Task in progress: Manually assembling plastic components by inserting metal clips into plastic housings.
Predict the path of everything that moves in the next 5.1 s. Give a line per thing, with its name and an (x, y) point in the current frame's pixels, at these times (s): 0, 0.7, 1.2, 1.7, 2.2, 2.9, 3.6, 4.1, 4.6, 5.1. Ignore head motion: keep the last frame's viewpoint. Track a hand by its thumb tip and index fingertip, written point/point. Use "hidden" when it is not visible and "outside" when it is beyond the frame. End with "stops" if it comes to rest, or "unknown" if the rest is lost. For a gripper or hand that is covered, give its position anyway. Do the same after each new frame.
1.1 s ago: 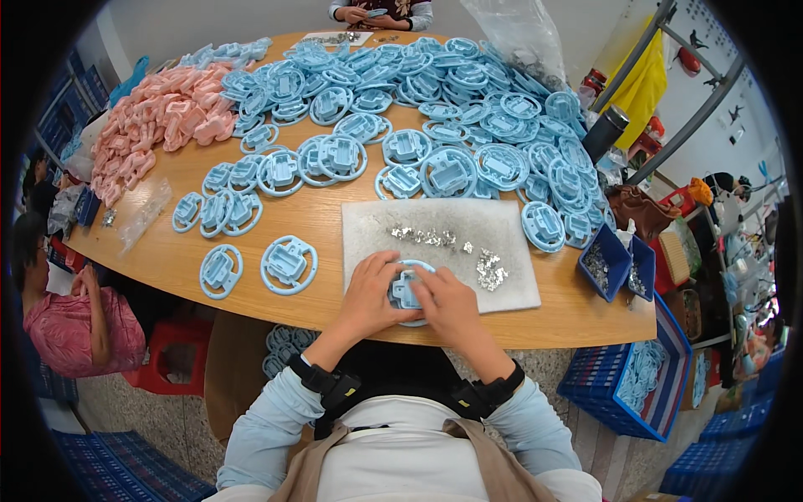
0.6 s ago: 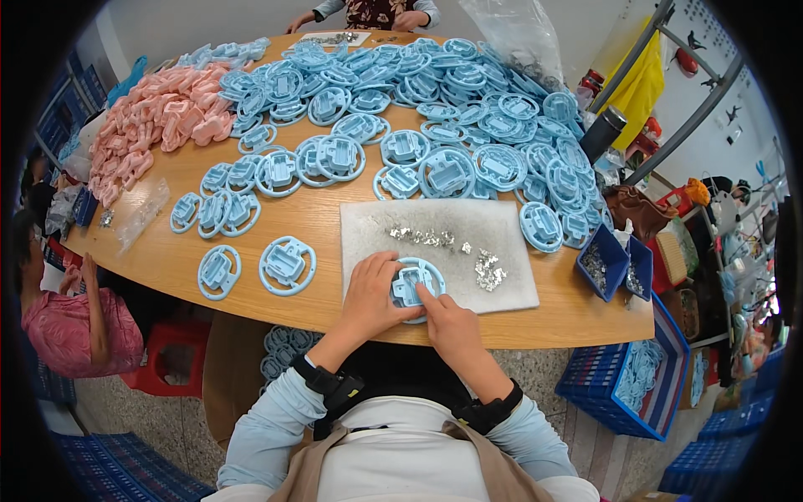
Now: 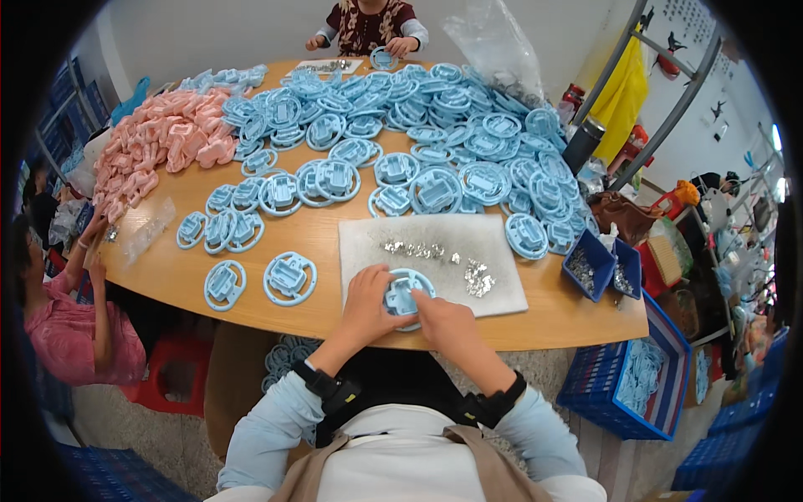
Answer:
light blue round plastic housing: (406, 299) (410, 319) (406, 319) (396, 305) stops
thin metal tool with dark handle: hidden (449, 300) (445, 301) (429, 244) (410, 250) (427, 270) (440, 275) (428, 282) (408, 286) (405, 288)
small metal clip: hidden hidden hidden hidden (406, 251) (409, 270) (386, 282) (391, 288) (396, 294) hidden
left hand: (410, 313)/(394, 279) (401, 308)/(402, 311) (396, 299)/(402, 302) (388, 290)/(381, 282) (369, 299)/(365, 290) (408, 281)/(406, 274) (386, 293)/(383, 286) (384, 294)/(381, 284) (395, 308)/(393, 298) (399, 319)/(383, 278)
right hand: (423, 311)/(420, 286) (434, 302)/(428, 294) (430, 305)/(422, 296) (429, 253)/(427, 250) (419, 252)/(419, 254) (418, 272)/(418, 268) (430, 278)/(430, 275) (436, 290)/(436, 285) (400, 296)/(403, 296) (401, 295)/(401, 288)

